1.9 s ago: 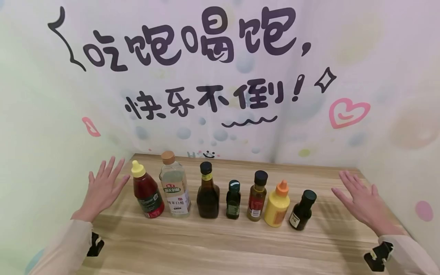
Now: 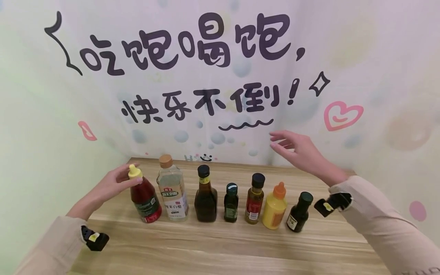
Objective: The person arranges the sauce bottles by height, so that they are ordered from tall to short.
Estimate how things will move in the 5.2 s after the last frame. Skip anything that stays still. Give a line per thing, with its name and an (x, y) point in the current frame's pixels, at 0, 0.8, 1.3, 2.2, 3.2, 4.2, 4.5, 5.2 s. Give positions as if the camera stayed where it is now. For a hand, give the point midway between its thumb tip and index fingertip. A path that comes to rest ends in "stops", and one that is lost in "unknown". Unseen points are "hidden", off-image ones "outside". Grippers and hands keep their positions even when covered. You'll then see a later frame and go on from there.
clear vinegar bottle with orange cap: (173, 189) (173, 189) (173, 189) (172, 190) (172, 190) (173, 183) (173, 172) (165, 167)
left hand: (139, 170) (141, 173) (148, 174) (148, 176) stops
right hand: (269, 139) (209, 143) (175, 147) (161, 163) (161, 164) (162, 156) (162, 146) (154, 141)

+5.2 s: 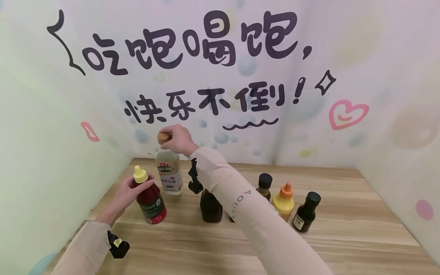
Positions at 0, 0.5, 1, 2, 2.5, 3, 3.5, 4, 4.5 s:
right hand: (159, 142) (155, 146) (152, 148) (153, 142) (158, 134) (169, 125) (188, 148) (203, 169) (206, 173)

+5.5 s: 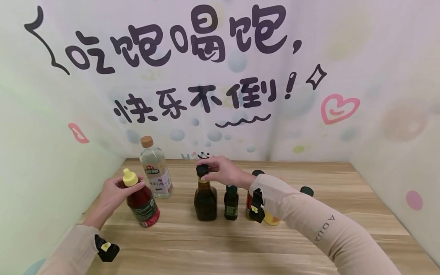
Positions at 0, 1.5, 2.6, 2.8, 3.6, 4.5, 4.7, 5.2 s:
red sauce bottle with yellow cap: hidden (172, 189) (184, 178) stops

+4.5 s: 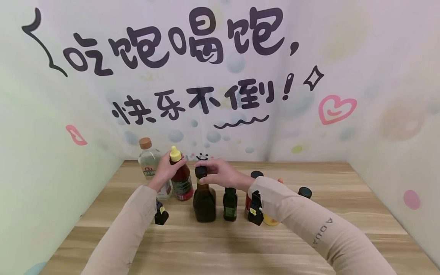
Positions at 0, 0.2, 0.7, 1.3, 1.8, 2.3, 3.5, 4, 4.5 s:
tall dark bottle with yellow neck band: (204, 199) (204, 199) (204, 199) (203, 198) (200, 191) (205, 182) (205, 178) (205, 177) (206, 174)
right hand: (197, 173) (196, 174) (196, 175) (195, 176) (193, 167) (198, 159) (199, 154) (200, 153) (200, 150)

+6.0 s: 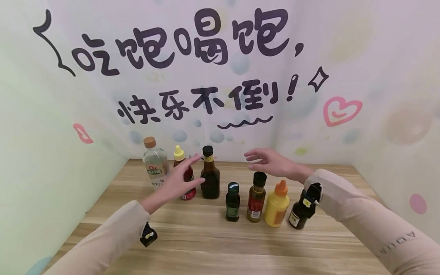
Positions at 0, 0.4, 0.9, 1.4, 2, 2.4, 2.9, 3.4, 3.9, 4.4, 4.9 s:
slim amber bottle with red label: (256, 199) (256, 199) (256, 199) (258, 199) (258, 191) (253, 185) (243, 177) (233, 173) (229, 172) stops
left hand: (203, 166) (231, 177) (241, 188) stops
right hand: (245, 162) (251, 169) (254, 180) (253, 180) (255, 171) (250, 164) (239, 158) (228, 157) (225, 157) stops

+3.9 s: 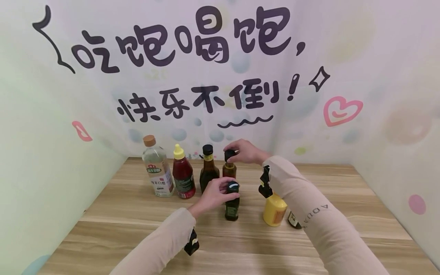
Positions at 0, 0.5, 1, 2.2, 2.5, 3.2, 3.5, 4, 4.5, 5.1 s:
right hand: (225, 156) (223, 156) (224, 156) (264, 164) (274, 172) (278, 188) stops

